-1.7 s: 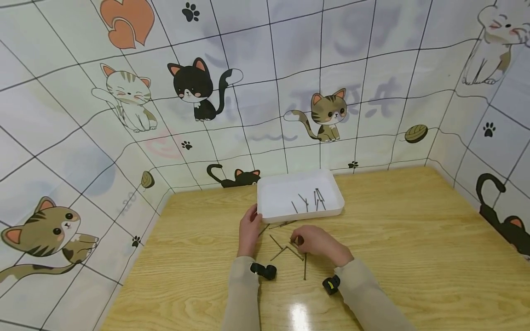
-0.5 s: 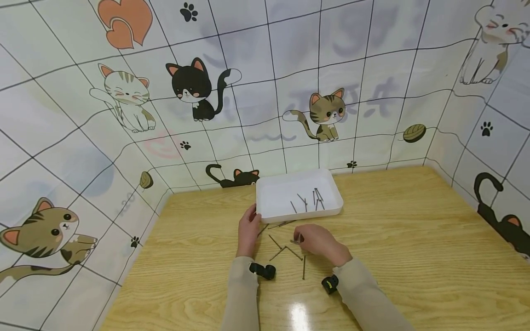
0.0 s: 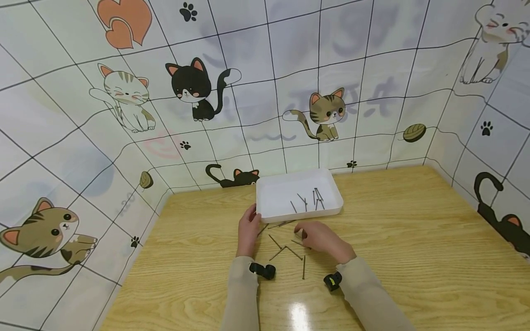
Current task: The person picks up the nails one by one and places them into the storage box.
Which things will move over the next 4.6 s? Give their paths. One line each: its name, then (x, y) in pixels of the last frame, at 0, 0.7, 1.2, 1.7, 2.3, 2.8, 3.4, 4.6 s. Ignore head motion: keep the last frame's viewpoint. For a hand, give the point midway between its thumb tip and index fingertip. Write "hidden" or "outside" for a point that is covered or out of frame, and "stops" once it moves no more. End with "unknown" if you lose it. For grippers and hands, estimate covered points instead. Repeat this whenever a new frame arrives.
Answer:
metal nail: (299, 237) (301, 231) (301, 229) (298, 208) (295, 192) (291, 188) (292, 192) (290, 199)
right hand: (302, 237) (304, 231) (304, 228) (301, 209) (297, 192) (293, 187) (293, 190) (293, 201)

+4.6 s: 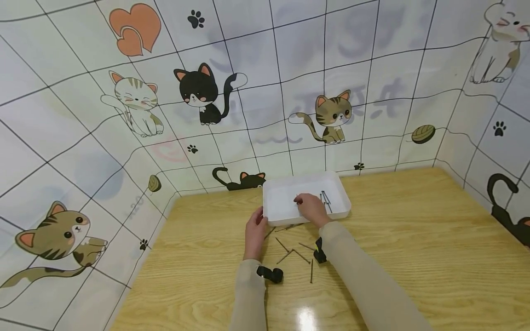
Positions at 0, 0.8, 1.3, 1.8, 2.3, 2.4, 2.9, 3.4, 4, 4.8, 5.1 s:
right hand: (300, 204) (299, 206) (299, 206) (300, 205) (299, 206) (299, 206) (298, 201) (295, 195) (297, 198) (306, 220) (306, 222)

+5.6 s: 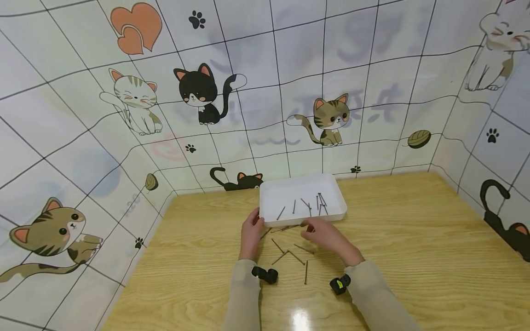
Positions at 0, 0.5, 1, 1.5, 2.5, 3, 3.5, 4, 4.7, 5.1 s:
metal nail: (296, 257) (296, 257) (296, 257) (296, 257) (295, 257) (298, 254) (300, 251) (303, 241) (302, 235) (302, 232)
right hand: (305, 230) (303, 238) (301, 247) (302, 253) (305, 259) (306, 256) (305, 253) (306, 241) (303, 235) (304, 234)

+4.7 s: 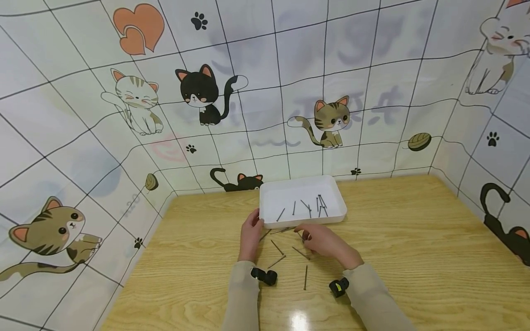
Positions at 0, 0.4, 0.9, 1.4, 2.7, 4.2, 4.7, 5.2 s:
metal nail: (301, 236) (302, 234) (302, 231) (301, 220) (289, 200) stops
right hand: (303, 237) (304, 235) (304, 230) (303, 217) (291, 205) (290, 203) (288, 206) (289, 208)

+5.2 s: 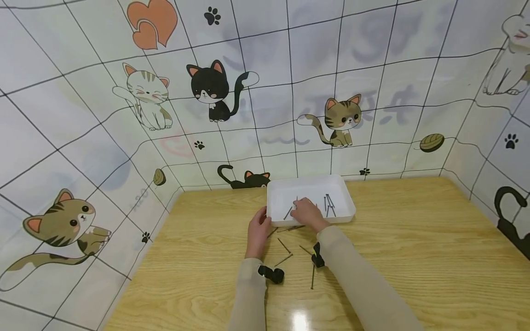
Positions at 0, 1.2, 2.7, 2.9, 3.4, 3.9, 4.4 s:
right hand: (296, 207) (294, 212) (306, 203) (306, 208) (310, 230) (316, 243) (313, 250)

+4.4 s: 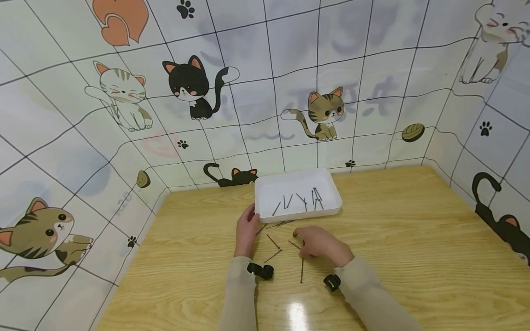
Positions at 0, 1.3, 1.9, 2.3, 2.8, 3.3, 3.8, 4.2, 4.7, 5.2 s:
metal nail: (296, 246) (296, 240) (299, 231) (298, 230) (299, 228) (299, 228) (300, 217) (303, 200) (304, 184) (302, 186)
right hand: (301, 245) (301, 244) (301, 229) (300, 229) (301, 227) (301, 228) (301, 218) (306, 200) (306, 183) (308, 181)

